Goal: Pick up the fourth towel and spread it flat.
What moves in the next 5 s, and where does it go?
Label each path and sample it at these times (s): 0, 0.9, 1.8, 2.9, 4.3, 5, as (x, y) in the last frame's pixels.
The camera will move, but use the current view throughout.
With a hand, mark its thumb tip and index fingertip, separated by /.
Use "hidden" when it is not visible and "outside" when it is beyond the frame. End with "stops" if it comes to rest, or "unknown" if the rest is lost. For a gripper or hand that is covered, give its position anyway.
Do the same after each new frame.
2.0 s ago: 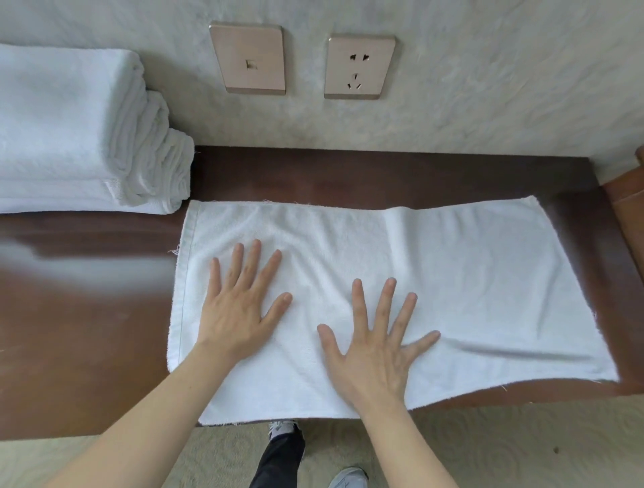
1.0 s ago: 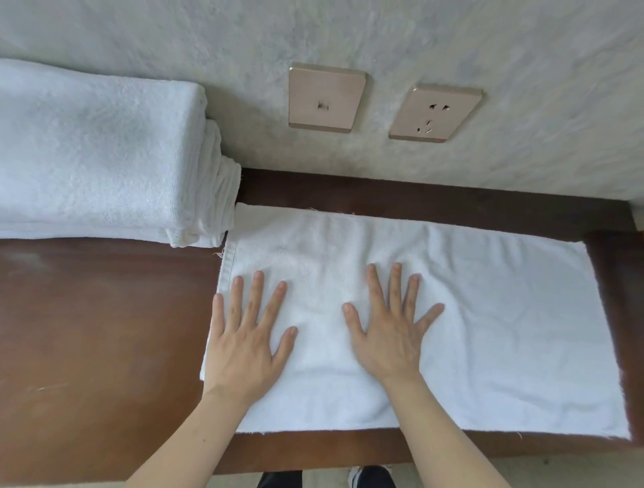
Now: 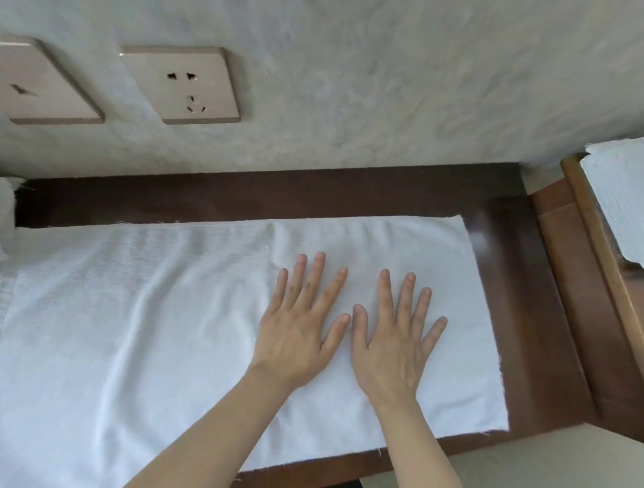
white hemmed hand towel: (236, 337) (284, 323) (271, 345) (271, 339) (251, 353) (211, 359)
left hand: (340, 313)/(334, 268) (409, 255)/(392, 212) (332, 383)/(318, 329) (328, 385)/(316, 329) (97, 387)/(69, 333) (59, 404)/(44, 353)
right hand: (361, 308)/(390, 274) (422, 287)/(436, 252) (425, 346)/(448, 306) (425, 347)/(448, 306) (294, 350)/(324, 306) (93, 382)/(114, 328)

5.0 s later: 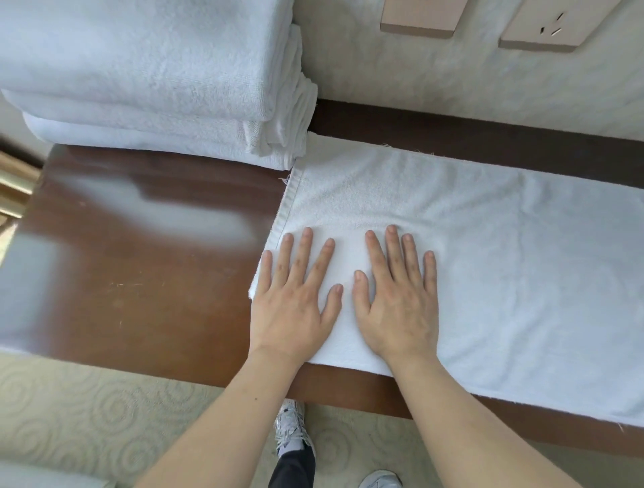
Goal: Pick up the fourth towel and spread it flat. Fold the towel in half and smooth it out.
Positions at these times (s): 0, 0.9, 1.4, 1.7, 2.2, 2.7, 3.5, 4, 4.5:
white hemmed hand towel: (498, 277) (494, 280) (513, 275) (517, 267) (493, 275) (492, 275) (550, 268) (628, 270) (608, 251)
left hand: (335, 284)/(324, 240) (263, 286)/(251, 296) (363, 193)/(365, 158) (402, 203)/(416, 166) (497, 243)/(523, 211) (575, 275)/(598, 248) outside outside outside

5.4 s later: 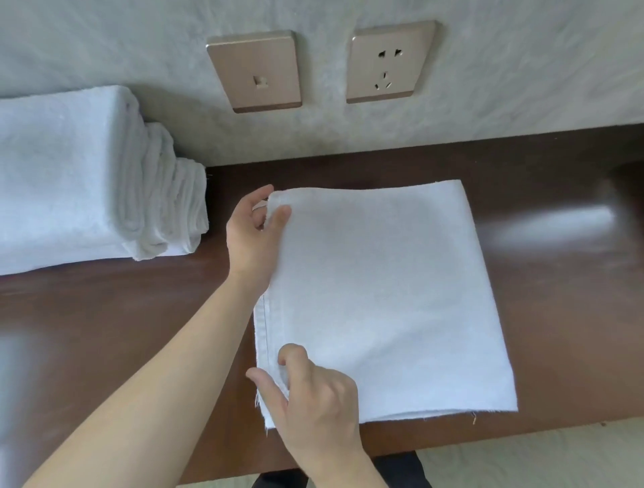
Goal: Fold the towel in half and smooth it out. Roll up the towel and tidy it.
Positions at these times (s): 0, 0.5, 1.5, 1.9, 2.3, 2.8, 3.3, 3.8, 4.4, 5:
white hemmed hand towel: (377, 300) (364, 301) (354, 305) (356, 302) (371, 294) (400, 307) (385, 329) (391, 341) (397, 334) (404, 307)
left hand: (284, 204)/(270, 185) (263, 218)/(250, 199) (345, 300)/(349, 263) (348, 308)/(325, 269) (354, 284)/(328, 243) (393, 289)/(405, 232) (395, 345)/(379, 294) (377, 396)/(375, 341) (374, 439)/(378, 415) (375, 329)/(365, 332)
right hand: (254, 361)/(287, 366) (232, 388)/(264, 381) (348, 332)/(365, 292) (380, 289)/(383, 254) (398, 251)/(386, 218) (437, 331)/(464, 301) (413, 322)/(426, 286) (403, 382)/(412, 332) (419, 454)/(402, 391) (457, 324)/(454, 332)

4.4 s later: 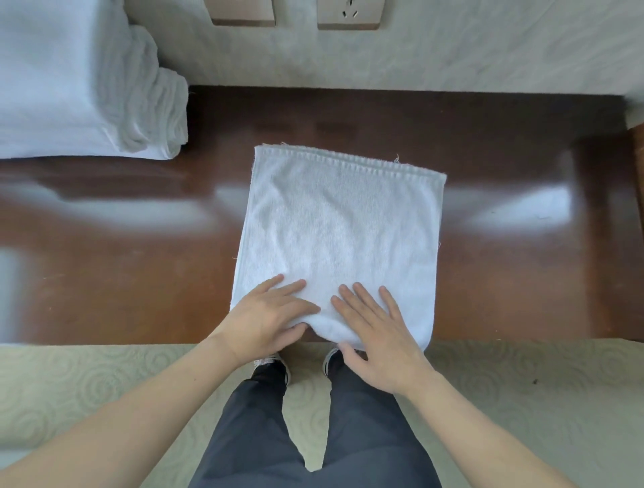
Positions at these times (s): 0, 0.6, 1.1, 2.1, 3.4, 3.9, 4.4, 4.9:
white hemmed hand towel: (339, 250) (342, 234) (346, 221) (347, 219) (203, 123) (17, 65) (33, 77) (26, 80)
left hand: (304, 324)/(313, 310) (316, 236)/(308, 240) (292, 154)/(293, 154) (337, 207)/(340, 173) outside outside outside outside
right hand: (340, 342)/(336, 295) (388, 243)/(384, 250) (411, 173)/(408, 179) (353, 197)/(359, 168) outside/(317, 3) outside outside outside

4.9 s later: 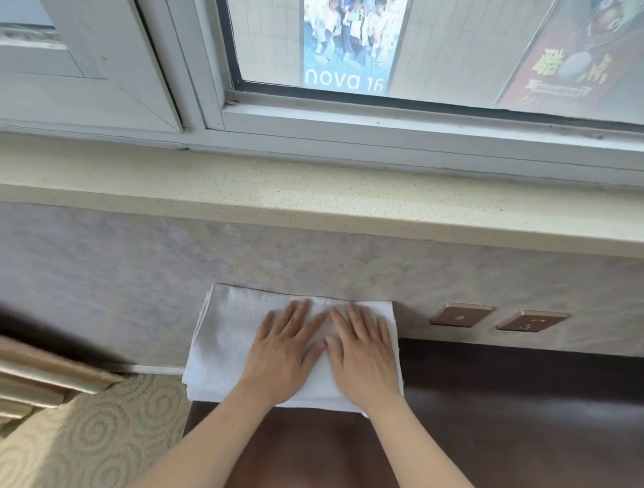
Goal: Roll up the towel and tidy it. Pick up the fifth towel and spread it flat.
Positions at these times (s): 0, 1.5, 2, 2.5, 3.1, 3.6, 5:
left hand: (324, 340)/(324, 308) (275, 333)/(264, 295) (282, 326)/(269, 294) (390, 368)/(374, 318) outside outside outside
right hand: (332, 335)/(334, 305) (330, 339)/(340, 310) (332, 338)/(339, 304) (408, 353)/(414, 325) outside outside outside

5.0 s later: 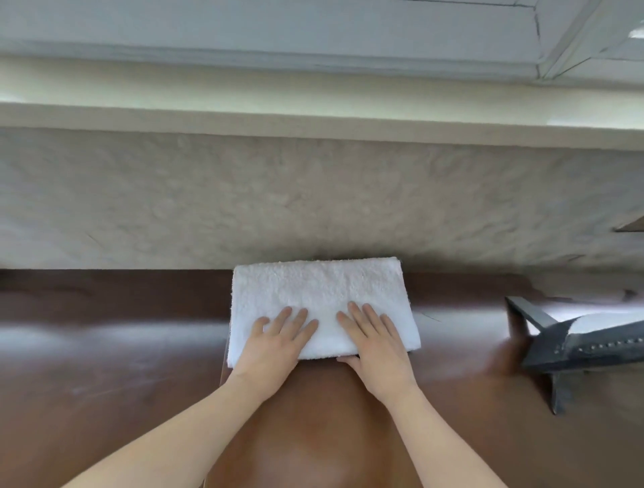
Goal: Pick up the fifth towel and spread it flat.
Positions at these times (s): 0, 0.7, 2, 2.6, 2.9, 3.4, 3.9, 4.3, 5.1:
folded white terry towel: (322, 307) (298, 304) outside outside outside outside outside outside outside
left hand: (277, 378)/(303, 329) (274, 323)/(269, 305) outside outside outside outside outside outside outside
right hand: (339, 365)/(341, 319) (311, 309)/(323, 306) outside outside outside outside outside outside outside

